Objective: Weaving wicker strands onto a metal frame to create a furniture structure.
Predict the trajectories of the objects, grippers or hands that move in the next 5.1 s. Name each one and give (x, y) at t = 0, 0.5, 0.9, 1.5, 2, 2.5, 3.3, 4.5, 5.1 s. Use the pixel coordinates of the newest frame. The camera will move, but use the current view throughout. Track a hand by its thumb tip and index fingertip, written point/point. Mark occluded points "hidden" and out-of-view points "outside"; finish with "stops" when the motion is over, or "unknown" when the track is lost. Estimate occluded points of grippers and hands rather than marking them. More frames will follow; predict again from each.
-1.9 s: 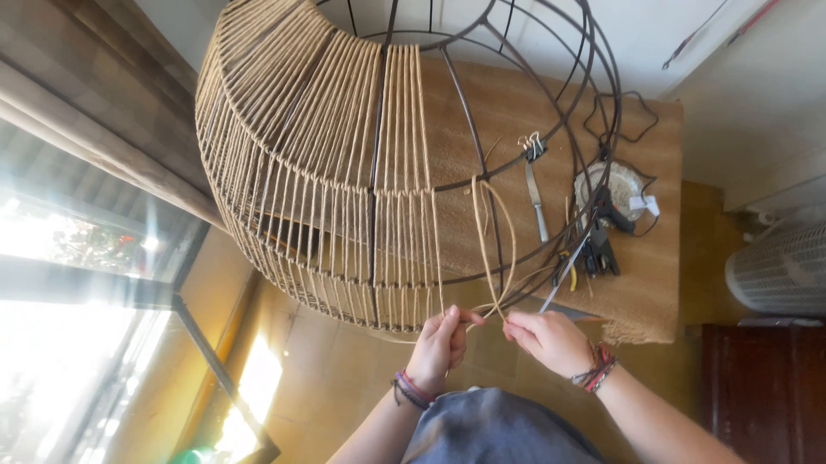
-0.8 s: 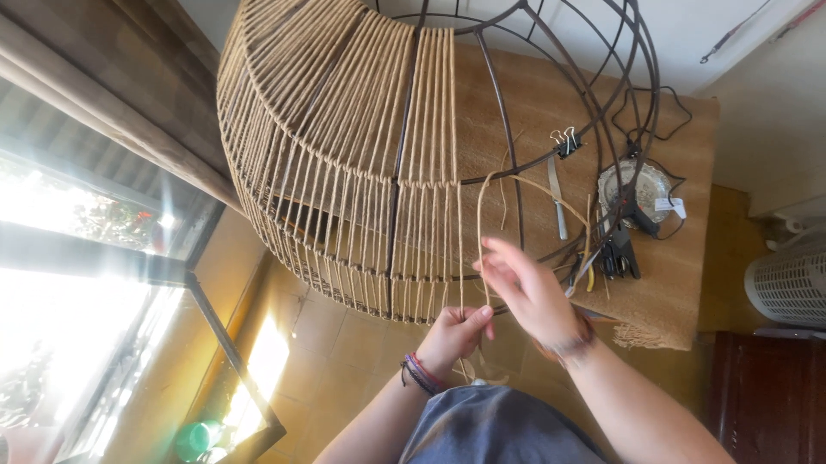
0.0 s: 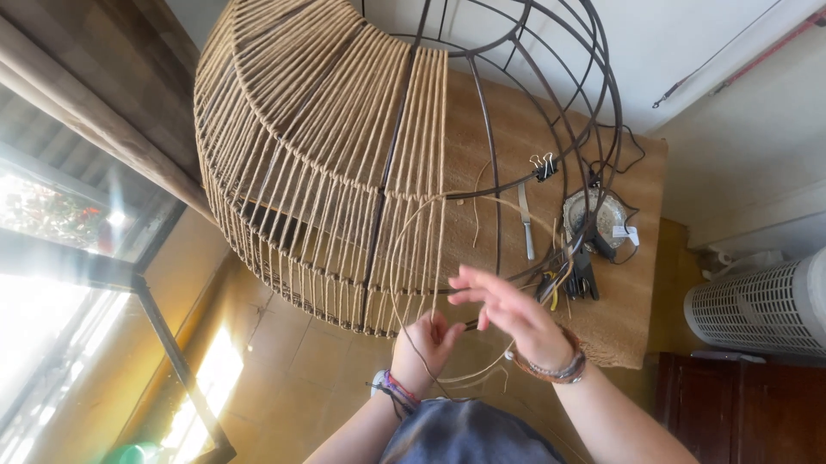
long tan wicker strand: (392, 277) (433, 283) (411, 264) (408, 250) (416, 284) (386, 274) (444, 344) (449, 272) (547, 363)
left hand: (461, 325)/(441, 341) (434, 321)/(440, 315) (433, 317)/(444, 306) (430, 318)/(447, 322) (427, 314)/(420, 335) (422, 311)/(425, 329) (433, 302)/(438, 294) (478, 286)/(471, 271) (436, 337)/(450, 340)
right hand: (487, 303)/(462, 271) (422, 339)/(426, 359) (443, 214)/(415, 221) (417, 216)/(395, 229) (393, 240)/(390, 274) (360, 329)/(358, 354) (456, 331)/(456, 330) (456, 267)/(447, 271) (570, 426)/(542, 426)

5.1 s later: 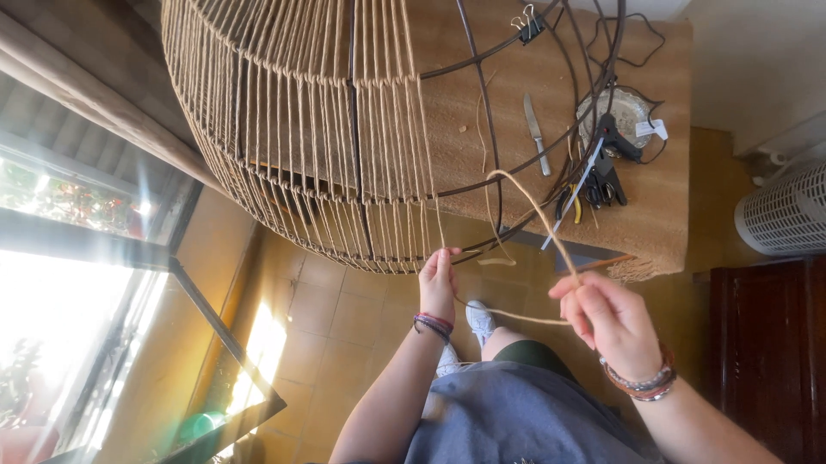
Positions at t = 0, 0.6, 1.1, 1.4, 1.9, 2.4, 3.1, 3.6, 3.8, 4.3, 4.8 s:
long tan wicker strand: (558, 245) (451, 226) (458, 286) (479, 260) (531, 275) (503, 240) (492, 259) (406, 271) (419, 269) (441, 262) (442, 258)
left hand: (444, 250)/(460, 252) (448, 267)/(462, 288) (453, 274)/(469, 284) (466, 281)/(456, 304) (475, 281)/(454, 300) (460, 281)/(444, 295) (470, 277)/(465, 305) (479, 292)/(457, 306) (437, 279)/(442, 273) (440, 265)/(442, 259) (438, 261)/(446, 261)
right hand: (580, 289)/(552, 298) (466, 208)/(441, 200) (473, 332)/(476, 335) (483, 300)/(476, 273) (490, 282)/(470, 262) (522, 266)/(490, 248) (500, 329)/(495, 322) (492, 330)/(481, 306) (490, 233)/(456, 217) (503, 330)/(493, 325) (454, 250)/(449, 248)

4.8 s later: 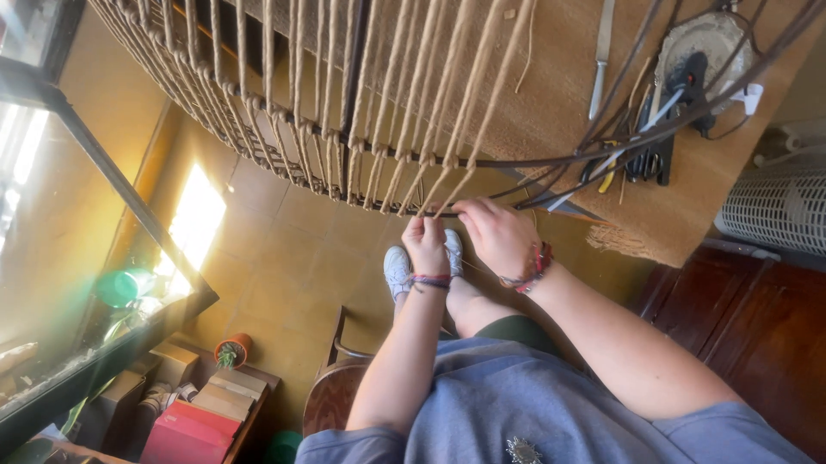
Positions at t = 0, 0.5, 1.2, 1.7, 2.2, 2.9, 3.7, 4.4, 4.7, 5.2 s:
long tan wicker strand: (439, 213) (511, 219) (433, 251) (427, 263) (464, 258) (489, 285) (439, 246) (451, 254) (455, 250) (409, 267)
left hand: (431, 209)/(441, 213) (452, 234)/(468, 220) (433, 272)/(449, 295) (460, 276)/(445, 307) (458, 278)/(434, 291) (447, 254)/(431, 260) (410, 259)/(422, 253) (420, 224)/(427, 226) (418, 218)/(425, 220) (422, 214)/(428, 219)
right hand: (462, 215)/(455, 210) (482, 238)/(474, 246) (458, 297)/(457, 303) (459, 296)/(460, 302) (476, 289)/(469, 285) (489, 332)/(466, 312) (464, 296)/(464, 295) (434, 271)/(437, 276) (446, 274)/(445, 271) (431, 295)/(432, 275)

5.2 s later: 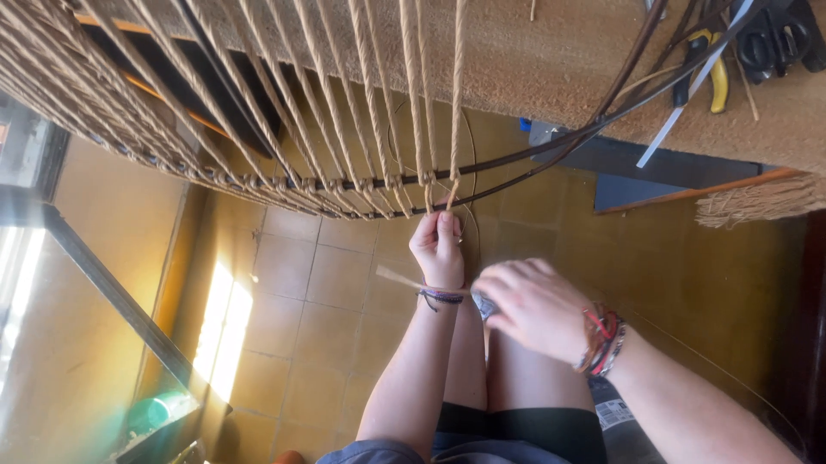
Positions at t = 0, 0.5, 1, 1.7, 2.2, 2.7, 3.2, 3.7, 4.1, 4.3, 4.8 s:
long tan wicker strand: (445, 289) (448, 196) (549, 281) (498, 251) (493, 261) (504, 245) (481, 274) (487, 263) (530, 251) (463, 280) (438, 142)
left hand: (445, 211)/(457, 217) (467, 130)/(463, 88) (475, 257)/(498, 260) (487, 247)/(474, 268) (488, 246)/(469, 263) (491, 247)/(468, 252) (490, 246)/(484, 253) (478, 242)/(491, 274) (489, 260)/(464, 250) (432, 257)/(444, 262) (438, 104)/(448, 96)
right hand: (489, 321)/(482, 289) (443, 181)/(448, 187) (585, 383)/(566, 395) (545, 257)/(524, 238) (538, 285)/(510, 250) (547, 287)/(513, 276) (519, 310)/(517, 308) (526, 304)/(521, 301) (527, 281)/(502, 285) (538, 317)/(533, 272) (428, 114)/(456, 143)

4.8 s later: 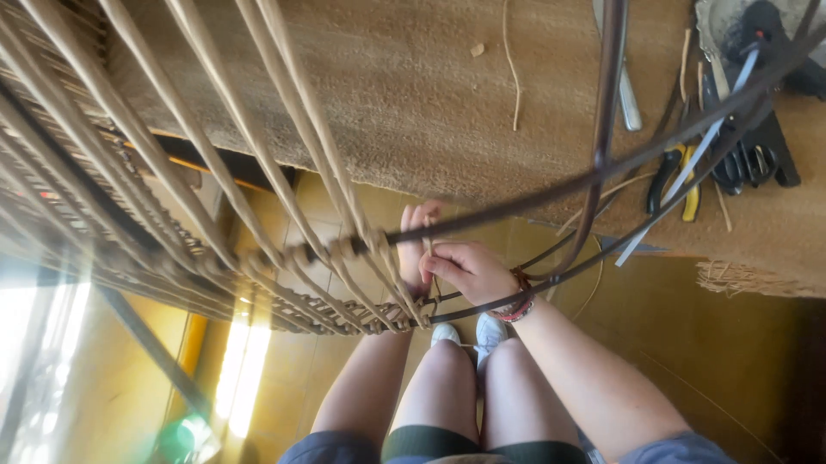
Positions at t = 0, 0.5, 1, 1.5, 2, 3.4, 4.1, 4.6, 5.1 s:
long tan wicker strand: (430, 264) (450, 316) (538, 371) (466, 363) (475, 334) (490, 363) (534, 376) (451, 370) (418, 375)
left hand: (433, 218)/(443, 209) (451, 333)/(441, 332) outside (474, 375)/(499, 379) (442, 395)/(456, 414) (466, 392)/(494, 412) (470, 403)/(434, 417) (448, 390)/(489, 410) (443, 436)/(422, 395)
right hand: (417, 259)/(442, 278) (444, 275)/(441, 310) (498, 287)/(478, 305) (534, 438)/(544, 459) (489, 383)/(486, 373) (529, 443)/(502, 442) (513, 439)/(470, 390) (496, 426)/(498, 421) (578, 407)/(569, 388)

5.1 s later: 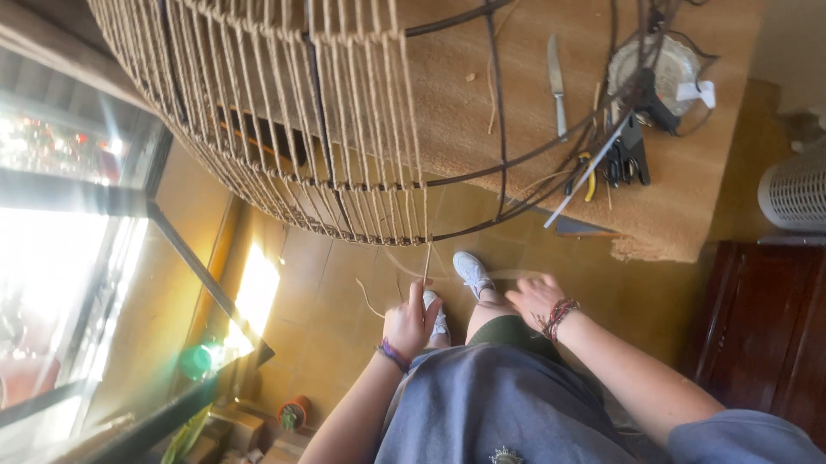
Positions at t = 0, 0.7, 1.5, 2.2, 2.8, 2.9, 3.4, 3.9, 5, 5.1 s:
long tan wicker strand: (426, 271) (434, 237) (413, 128) (527, 250) (452, 253) (492, 271) (550, 263) (515, 272) (472, 230) (447, 238)
left hand: (437, 301)/(427, 282) (453, 260)/(446, 241) (423, 149)/(416, 164) (455, 294)/(447, 303) (453, 265)/(475, 288) (462, 279)/(450, 267) (461, 280)/(441, 277) (460, 278)/(440, 272) (444, 277)/(430, 245) (422, 285)/(419, 247)
right hand: (513, 306)/(509, 297) (417, 208)/(424, 208) (431, 121)/(428, 135) (503, 176)/(511, 158) (488, 294)/(489, 299) (491, 274)/(481, 258) (482, 299)/(473, 264) (482, 304)/(467, 269) (475, 262)/(465, 265) (481, 305)/(481, 299)

